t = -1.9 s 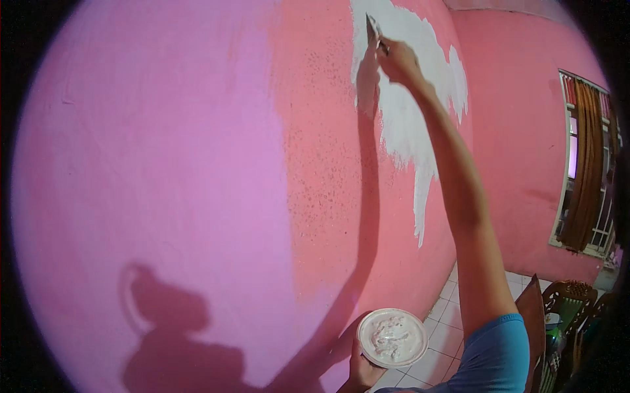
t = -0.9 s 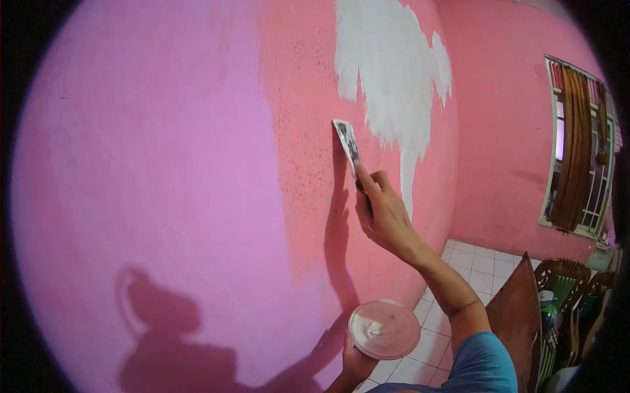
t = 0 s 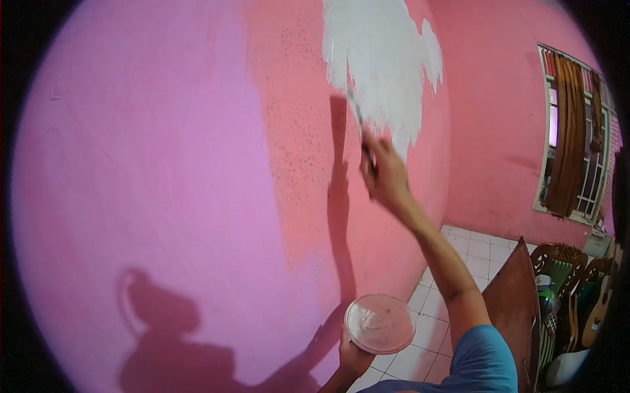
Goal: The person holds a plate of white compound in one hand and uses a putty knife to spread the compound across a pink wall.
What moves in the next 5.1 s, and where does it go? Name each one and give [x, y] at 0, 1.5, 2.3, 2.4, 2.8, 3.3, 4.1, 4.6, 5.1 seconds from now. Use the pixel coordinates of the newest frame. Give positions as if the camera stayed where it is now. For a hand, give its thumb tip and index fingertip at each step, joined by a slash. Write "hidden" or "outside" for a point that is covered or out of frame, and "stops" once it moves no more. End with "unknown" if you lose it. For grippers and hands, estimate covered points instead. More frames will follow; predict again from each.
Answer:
putty knife with black handle: [362, 133] [367, 107] [347, 146] [350, 182] [357, 46] [348, 188] [366, 129] [348, 49] [371, 94]
round plastic container of white compound: [380, 323] [378, 318] [376, 320] [376, 321] [379, 307] [377, 323] [370, 327] [378, 306] [379, 321]
left hand: [343, 325]/[370, 314] [340, 323]/[366, 310] [338, 325]/[362, 309] [338, 324]/[361, 306] [339, 316]/[362, 301] [338, 325]/[365, 311] [331, 327]/[360, 316] [345, 309]/[372, 297] [341, 324]/[368, 314]
right hand: [366, 155]/[365, 127] [365, 126]/[366, 101] [346, 166]/[346, 137] [351, 201]/[350, 166] [354, 59]/[354, 41] [351, 207]/[351, 172] [365, 147]/[363, 119] [347, 58]/[345, 38] [370, 118]/[369, 91]

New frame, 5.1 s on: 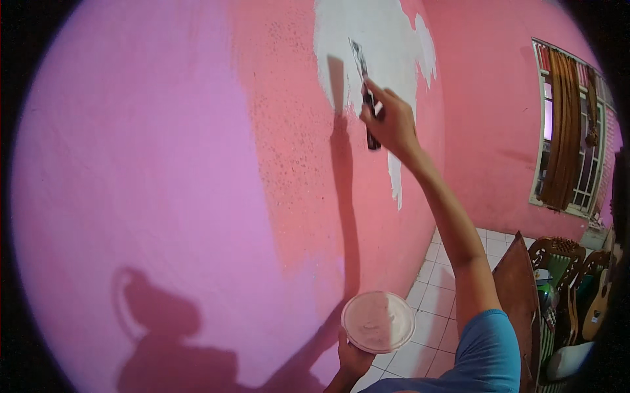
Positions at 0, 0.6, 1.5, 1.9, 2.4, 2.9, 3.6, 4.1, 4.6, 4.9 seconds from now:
putty knife with black handle: [366, 90] [369, 134] [355, 75] [358, 153] [353, 137] [349, 47] [358, 109] [364, 130] [356, 184] [370, 38]
round plastic container of white compound: [379, 321] [371, 335] [375, 333] [372, 338] [368, 335] [367, 331] [372, 336] [369, 344] [369, 344] [376, 321]
left hand: [341, 326]/[367, 314] [333, 339]/[359, 326] [334, 338]/[360, 325] [333, 340]/[361, 327] [328, 338]/[356, 326] [329, 336]/[356, 322] [331, 342]/[358, 329] [331, 348]/[357, 337] [332, 346]/[356, 331] [340, 329]/[362, 319]
right hand: [366, 115]/[364, 87] [367, 152]/[369, 123] [355, 91]/[355, 67] [357, 169]/[355, 137] [356, 152]/[352, 124] [346, 58]/[346, 39] [358, 126]/[358, 107] [363, 147]/[368, 122] [360, 195]/[359, 169] [367, 52]/[370, 37]

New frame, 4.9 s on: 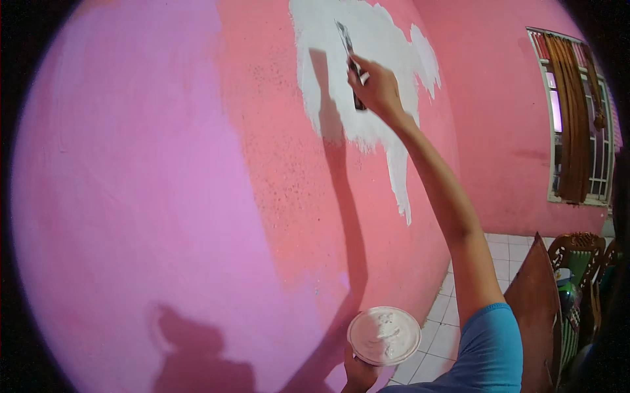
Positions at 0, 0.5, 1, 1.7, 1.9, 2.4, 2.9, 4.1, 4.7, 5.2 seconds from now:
putty knife with black handle: [351, 62] [325, 30] [328, 115] [341, 66] [342, 106] [361, 153] [361, 202] [343, 225] [376, 182] [382, 217]
round plastic container of white compound: [384, 336] [393, 309] [387, 324] [377, 344] [374, 342] [375, 354] [373, 359] [370, 363] [370, 361] [381, 346]
left hand: [348, 343]/[371, 334] [363, 326]/[383, 315] unknown
right hand: [350, 76]/[352, 60] [323, 34]/[322, 30] [328, 128]/[326, 107] [339, 69]/[340, 56] [344, 116]/[340, 96] [362, 171]/[363, 148] [361, 214]/[362, 193] [346, 239]/[343, 214] [376, 202]/[377, 179] [391, 237]/[389, 219]

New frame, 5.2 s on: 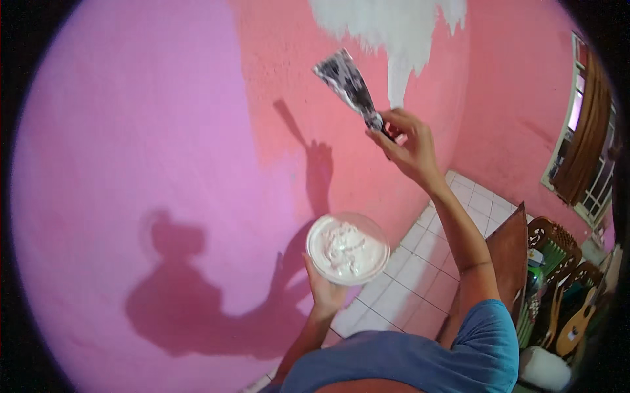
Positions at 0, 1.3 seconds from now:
putty knife with black handle: [366, 108] [414, 224]
round plastic container of white compound: [348, 249] [387, 220]
left hand: [304, 253]/[331, 232] [355, 230]/[360, 214]
right hand: [372, 130]/[373, 112] [441, 218]/[425, 208]

